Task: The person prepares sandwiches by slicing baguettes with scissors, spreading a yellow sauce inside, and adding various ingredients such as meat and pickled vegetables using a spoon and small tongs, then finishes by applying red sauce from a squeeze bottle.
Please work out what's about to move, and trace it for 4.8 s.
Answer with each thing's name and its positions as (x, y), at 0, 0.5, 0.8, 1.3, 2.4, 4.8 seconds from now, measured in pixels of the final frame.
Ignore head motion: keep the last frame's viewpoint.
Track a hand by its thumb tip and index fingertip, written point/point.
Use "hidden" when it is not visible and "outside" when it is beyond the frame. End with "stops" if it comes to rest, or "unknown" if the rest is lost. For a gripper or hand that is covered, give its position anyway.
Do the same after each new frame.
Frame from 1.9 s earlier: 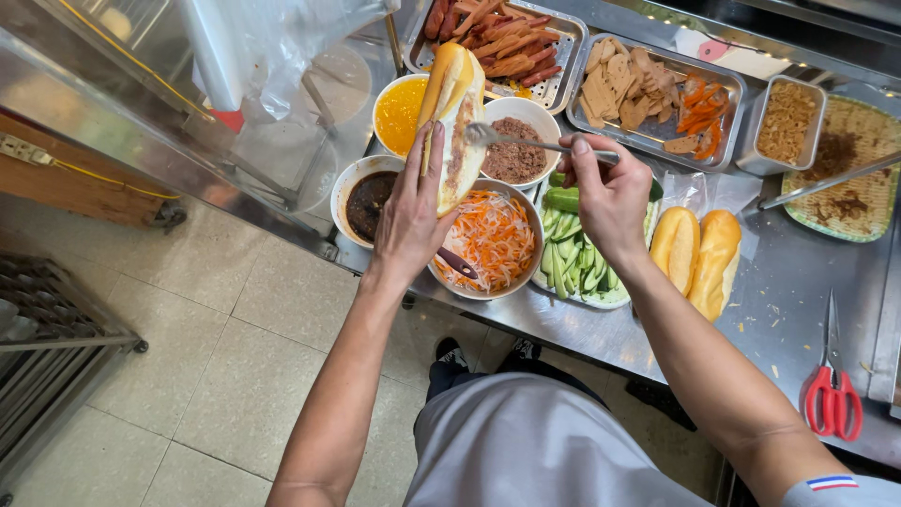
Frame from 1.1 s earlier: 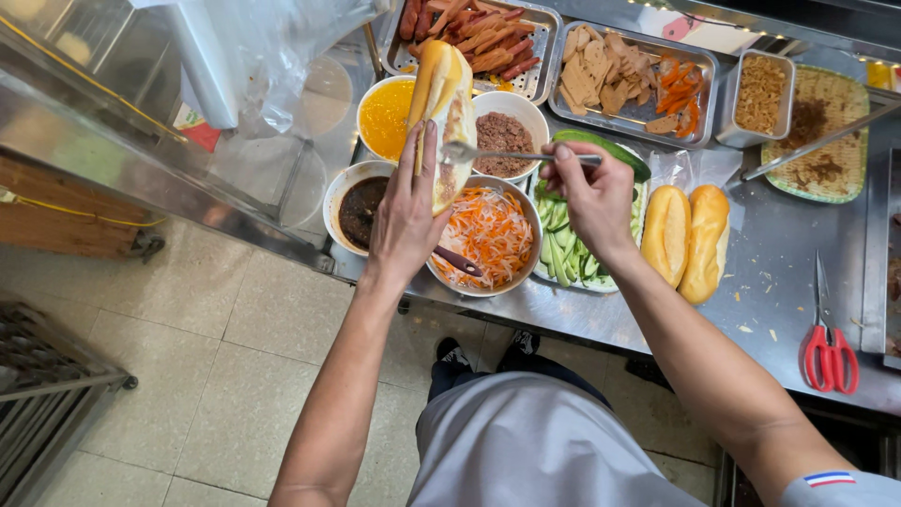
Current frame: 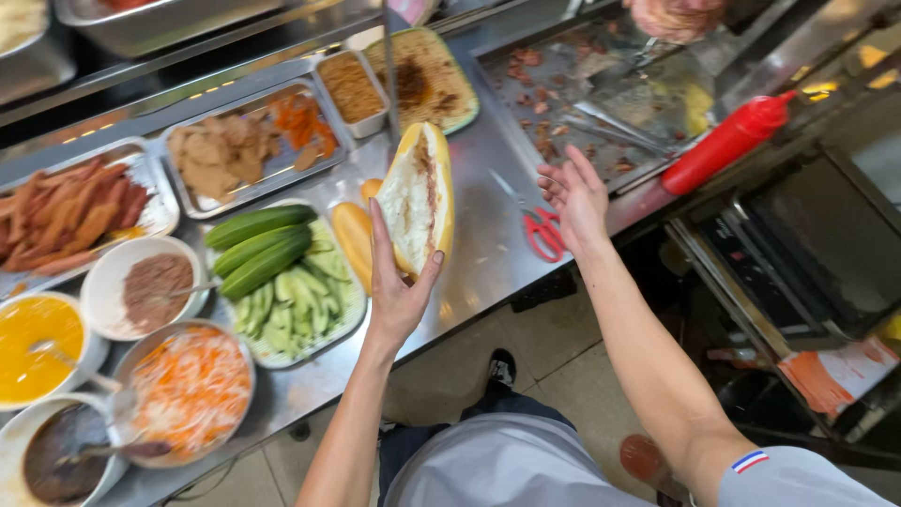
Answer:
split baguette: (417, 200) (559, 167) (548, 171) (528, 182) (592, 142) hidden
red squeeze bottle: (726, 142) (727, 142) (689, 158) (639, 177) (714, 141) (792, 127)
left hand: (439, 253)/(368, 199) (571, 222)/(516, 161) (569, 224)/(506, 168) (553, 239)/(487, 181) (612, 204)/(544, 138) (373, 155)/(356, 134)
right hand: (572, 165)/(566, 156) (737, 150)/(685, 152) (718, 151)/(699, 146) (614, 197)/(637, 171) (751, 142)/(700, 143) outside

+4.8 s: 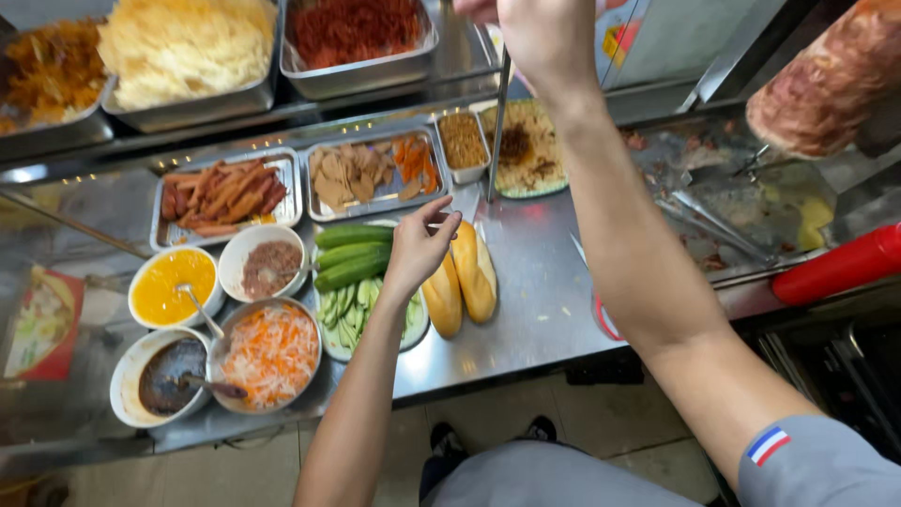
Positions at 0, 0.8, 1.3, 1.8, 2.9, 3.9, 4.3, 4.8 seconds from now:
split baguette: (473, 270) (503, 276) (526, 273) (531, 271) (526, 267) (187, 353) (124, 373) (116, 390)
left hand: (458, 221)/(449, 202) (515, 304)/(479, 277) (525, 301)/(503, 256) (502, 277)/(495, 234) (512, 288)/(502, 249) (194, 384)/(169, 354) (186, 400)/(104, 380) (179, 410)/(94, 398)
right hand: (499, 29)/(493, 4) (507, 283)/(515, 275) (536, 281)/(547, 224) (551, 272)/(569, 218) (523, 289)/(522, 228) (217, 360)/(210, 287) (207, 327)/(202, 305) (218, 306)/(214, 289)

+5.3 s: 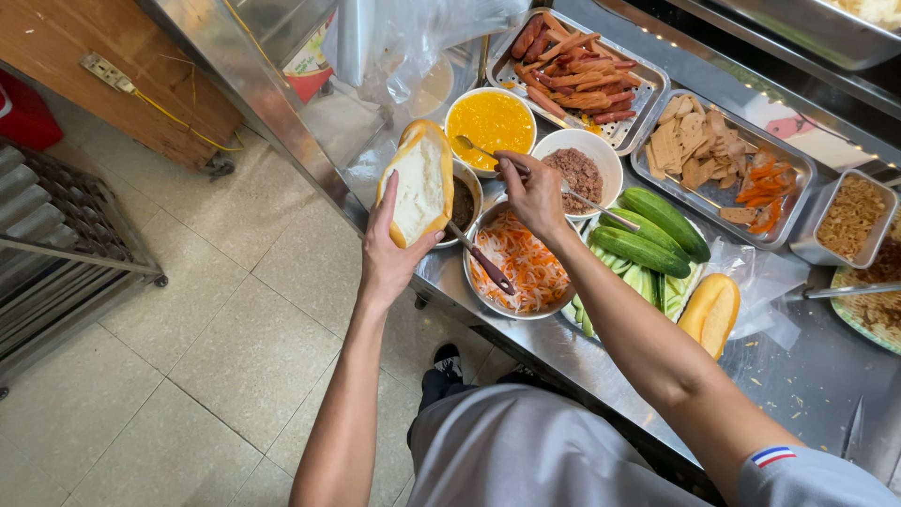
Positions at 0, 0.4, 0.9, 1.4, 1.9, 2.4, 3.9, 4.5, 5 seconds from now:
split baguette: (418, 183) (420, 181) (458, 144) (484, 150) (458, 131) (479, 153) (537, 139) (540, 149) (542, 146)
metal pâté spoon: (598, 208) (598, 208) (598, 208) (596, 204) (593, 200) (590, 196) (569, 171) (641, 127) (608, 199)
metal yellow-sauce spoon: (487, 152) (497, 154) (492, 193) (551, 121) (538, 144) hidden hidden (500, 127) hidden
left hand: (439, 237)/(394, 171) (438, 237)/(395, 165) (465, 216)/(439, 125) (480, 223)/(466, 134) (459, 209)/(439, 120) (485, 206)/(459, 135) (528, 206)/(518, 110) (520, 223)/(531, 136) (539, 220)/(519, 115)
right hand: (503, 162)/(497, 153) (537, 155)/(524, 154) (519, 232)/(507, 217) (564, 143)/(555, 130) (563, 193)/(552, 177) (595, 207)/(626, 166) (569, 219)/(564, 200) (656, 125)/(640, 126) (633, 182)/(623, 174)

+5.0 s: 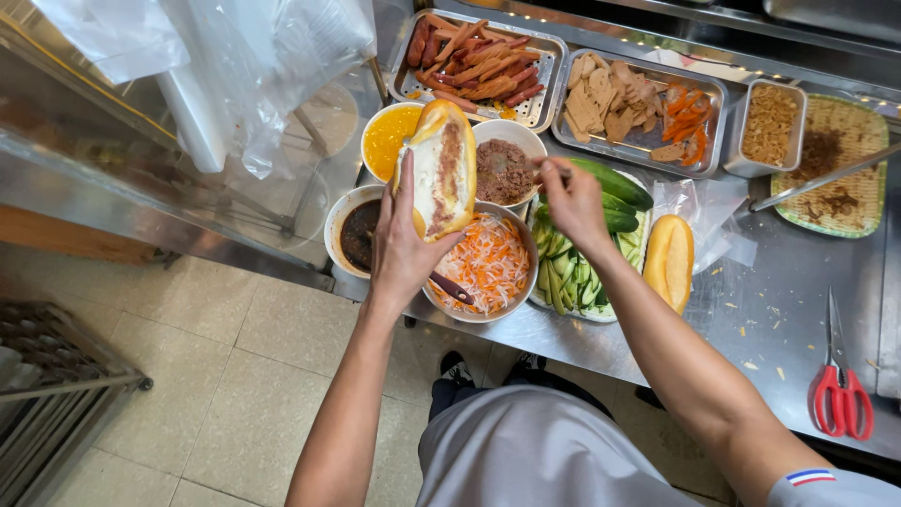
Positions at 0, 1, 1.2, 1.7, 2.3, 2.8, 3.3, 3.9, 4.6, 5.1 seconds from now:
split baguette: (439, 169) (881, 287) outside outside (893, 323) (892, 325) outside outside outside outside
metal pâté spoon: (524, 193) (497, 172) stops
left hand: (466, 237)/(404, 149) (835, 355)/(865, 251) (896, 391)/outside (896, 397)/outside (872, 396)/(865, 292) (876, 400)/(862, 288) outside outside outside outside
right hand: (546, 165)/(535, 158) outside outside outside outside outside outside outside (889, 256)/outside outside

